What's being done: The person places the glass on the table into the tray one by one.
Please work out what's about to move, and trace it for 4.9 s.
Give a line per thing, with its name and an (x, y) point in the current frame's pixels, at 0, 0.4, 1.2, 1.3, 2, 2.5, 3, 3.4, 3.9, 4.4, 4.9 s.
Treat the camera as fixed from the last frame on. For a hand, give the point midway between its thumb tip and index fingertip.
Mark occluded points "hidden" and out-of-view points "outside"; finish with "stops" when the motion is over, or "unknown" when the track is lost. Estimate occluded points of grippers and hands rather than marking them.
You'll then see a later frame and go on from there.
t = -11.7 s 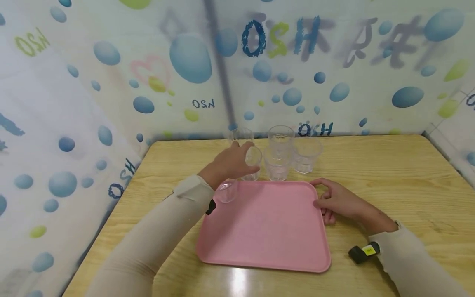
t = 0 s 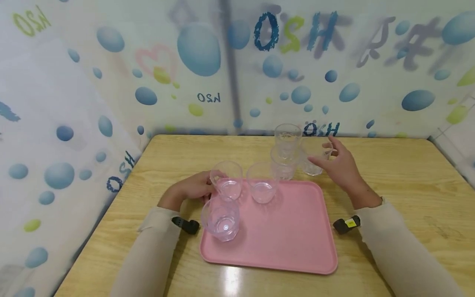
clear plastic glass: (316, 158) (324, 152) (280, 195) (276, 201) (263, 216) stops
clear plastic glass: (284, 163) (284, 163) (284, 163) (284, 163) (284, 163) (284, 163) (284, 163) (284, 163) (285, 163) (292, 161) (298, 170)
right hand: (315, 145) (323, 141) (273, 189) (268, 197) (256, 213) (254, 212) (280, 174) (284, 154) (277, 154) (286, 150) (294, 159)

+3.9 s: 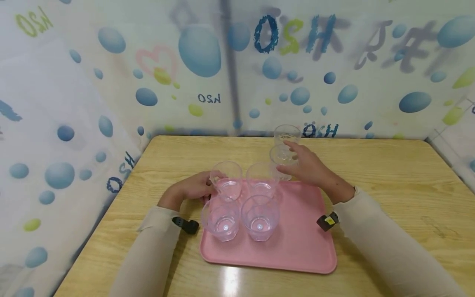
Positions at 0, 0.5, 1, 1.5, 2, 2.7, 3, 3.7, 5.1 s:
clear plastic glass: (284, 163) (291, 161) (297, 170) (297, 180) stops
clear plastic glass: (286, 139) (286, 139) (286, 139) (286, 139) (286, 139) (286, 139) (286, 139) (287, 141) (301, 134)
right hand: (277, 154) (285, 151) (293, 159) (292, 172) (292, 177) (302, 157) (300, 142) (287, 134) (301, 129)

